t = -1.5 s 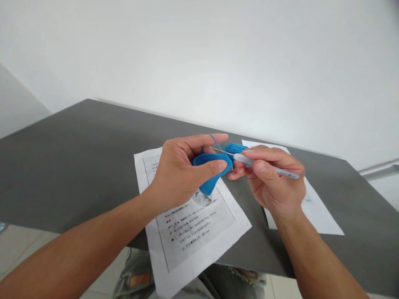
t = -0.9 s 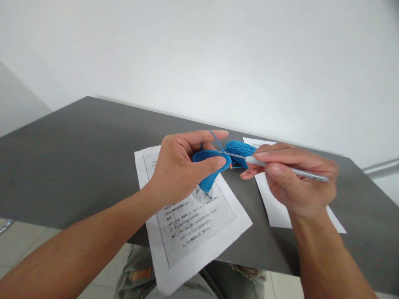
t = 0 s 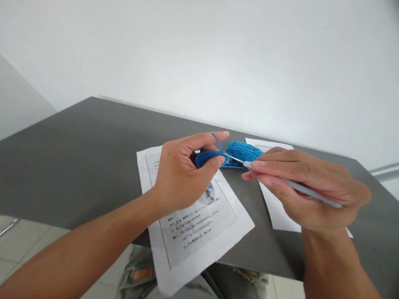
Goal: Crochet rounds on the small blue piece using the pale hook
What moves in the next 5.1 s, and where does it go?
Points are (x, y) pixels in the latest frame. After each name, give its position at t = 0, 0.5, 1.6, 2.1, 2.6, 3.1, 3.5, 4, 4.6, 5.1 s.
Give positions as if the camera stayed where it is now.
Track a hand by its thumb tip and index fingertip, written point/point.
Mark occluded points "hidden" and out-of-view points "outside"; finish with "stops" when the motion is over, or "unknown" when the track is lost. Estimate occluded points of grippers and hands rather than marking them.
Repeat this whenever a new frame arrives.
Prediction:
pale crochet hook: (279, 179) (266, 181) (258, 182) (250, 180) (241, 164) (233, 169) (277, 183) (256, 175) (260, 178) (238, 184)
small blue crocheted piece: (209, 160) (204, 157) (214, 169) (208, 168) (206, 158) (200, 150) (203, 155) (211, 165) (212, 163) (206, 163)
left hand: (223, 156)/(229, 138) (215, 151)/(226, 146) (236, 151)/(229, 131) (233, 149)/(229, 130) (226, 144)/(218, 127) (211, 146)/(219, 146) (215, 154)/(222, 146) (231, 157)/(233, 140) (233, 155)/(231, 138) (237, 150)/(228, 131)
right hand: (252, 179)/(255, 167) (240, 175)/(238, 162) (232, 173)/(236, 161) (228, 180)/(227, 167) (235, 177)/(230, 164) (238, 187)/(228, 174) (250, 178)/(251, 167) (235, 163)/(231, 159) (245, 161)/(238, 160) (224, 177)/(226, 162)

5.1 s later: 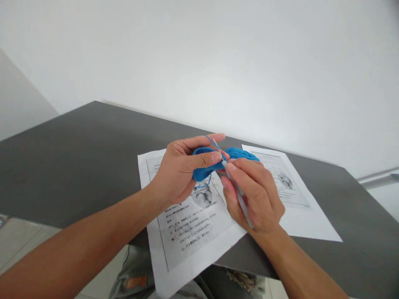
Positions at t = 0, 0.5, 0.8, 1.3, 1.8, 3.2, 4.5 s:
pale crochet hook: (234, 184) (242, 179) (246, 178) (249, 180) (233, 170) (260, 187) (251, 163)
small blue crocheted piece: (206, 165) (206, 164) (204, 162) (202, 158) (198, 157) (198, 166) (213, 168)
left hand: (233, 155)/(226, 138) (229, 152)/(225, 137) (230, 153)/(224, 138) (225, 153)/(221, 142) (214, 157)/(216, 148) (213, 168)/(217, 166) (237, 166)/(228, 159)
right hand: (222, 180)/(224, 164) (226, 178)/(229, 163) (229, 177)/(231, 163) (232, 179)/(232, 162) (233, 183)/(229, 171) (240, 186)/(238, 175) (253, 159)/(246, 157)

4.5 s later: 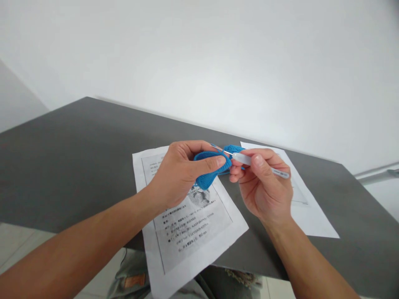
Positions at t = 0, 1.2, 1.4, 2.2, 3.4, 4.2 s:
pale crochet hook: (251, 162) (249, 164) (250, 164) (256, 168) (261, 173) (251, 165)
left hand: (236, 165)/(226, 158) (227, 162)/(225, 151) (227, 164)/(224, 150) (225, 163)/(223, 154) (222, 160)/(221, 150) (232, 168)/(227, 156)
right hand: (252, 157)/(245, 155) (242, 164)/(245, 153) (243, 165)/(246, 154) (249, 169)/(249, 159) (241, 173)/(245, 163) (248, 164)/(247, 155)

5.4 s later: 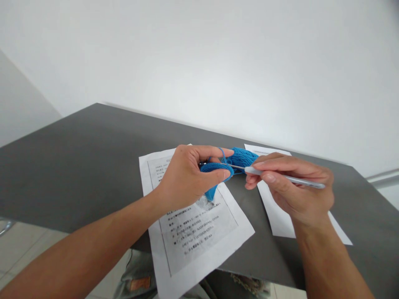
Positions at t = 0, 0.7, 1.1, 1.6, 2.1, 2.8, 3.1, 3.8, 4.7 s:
pale crochet hook: (273, 175) (278, 178) (278, 178) (276, 178) (258, 190) (260, 171) (272, 177) (277, 184) (250, 186)
small blue crocheted piece: (215, 177) (214, 170) (214, 169) (211, 167) (209, 163) (216, 173) (217, 175) (213, 171) (212, 166)
left hand: (229, 172)/(234, 153) (224, 168)/(232, 160) (224, 167)/(231, 161) (222, 163)/(229, 163) (216, 158)/(224, 157) (234, 166)/(233, 149) (234, 169)/(235, 156) (226, 164)/(232, 149) (220, 158)/(229, 152)
right hand: (262, 177)/(259, 167) (256, 177)/(259, 169) (255, 177)/(258, 168) (253, 177)/(257, 166) (235, 182)/(228, 179) (250, 168)/(252, 162) (255, 177)/(260, 168) (250, 180)/(256, 173) (228, 171)/(227, 170)

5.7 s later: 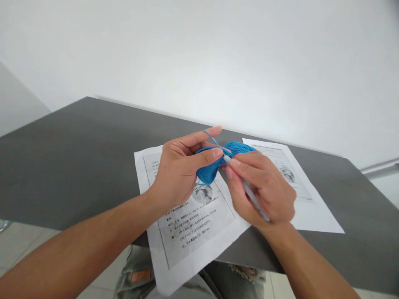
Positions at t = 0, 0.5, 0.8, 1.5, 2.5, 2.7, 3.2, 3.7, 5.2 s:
pale crochet hook: (242, 181) (248, 180) (246, 174) (237, 171) (254, 169) (252, 170) (246, 180) (253, 170) (272, 171)
small blue crocheted piece: (209, 165) (206, 164) (205, 159) (200, 151) (208, 163) (210, 164) (208, 160) (204, 161) (196, 163)
left hand: (235, 151)/(222, 131) (237, 148)/(222, 128) (233, 147)/(219, 127) (217, 146)/(217, 133) (229, 155)/(224, 135) (233, 155)/(226, 134) (235, 144)/(222, 123) (227, 147)/(223, 129) (218, 159)/(218, 148)
right hand: (225, 170)/(222, 165) (228, 174)/(226, 168) (231, 174)/(227, 167) (238, 182)/(228, 175) (238, 152)/(235, 151) (237, 156)/(227, 157) (228, 166)/(225, 152) (229, 172)/(236, 152) (252, 169)/(255, 159)

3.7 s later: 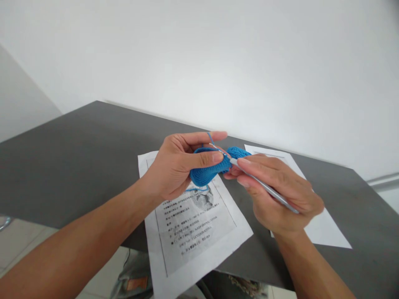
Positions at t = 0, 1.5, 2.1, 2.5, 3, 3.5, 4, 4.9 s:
pale crochet hook: (256, 179) (274, 180) (278, 187) (257, 165) (257, 167) (256, 167) (270, 172) (284, 180)
small blue crocheted piece: (207, 167) (199, 169) (198, 172) (204, 167) (215, 170) (215, 173) stops
left hand: (230, 155)/(226, 137) (220, 166)/(221, 155) (219, 171)/(220, 165) (226, 162)/(223, 152) (238, 165)/(236, 160) (237, 171)/(231, 147) (238, 172)/(233, 150) (235, 169)/(232, 149)
right hand: (231, 179)/(239, 161) (254, 177)/(257, 167) (252, 187)/(255, 177) (259, 159)/(252, 161) (255, 163)/(252, 157) (255, 166)/(252, 157) (264, 172)/(261, 162) (266, 180)/(268, 169)

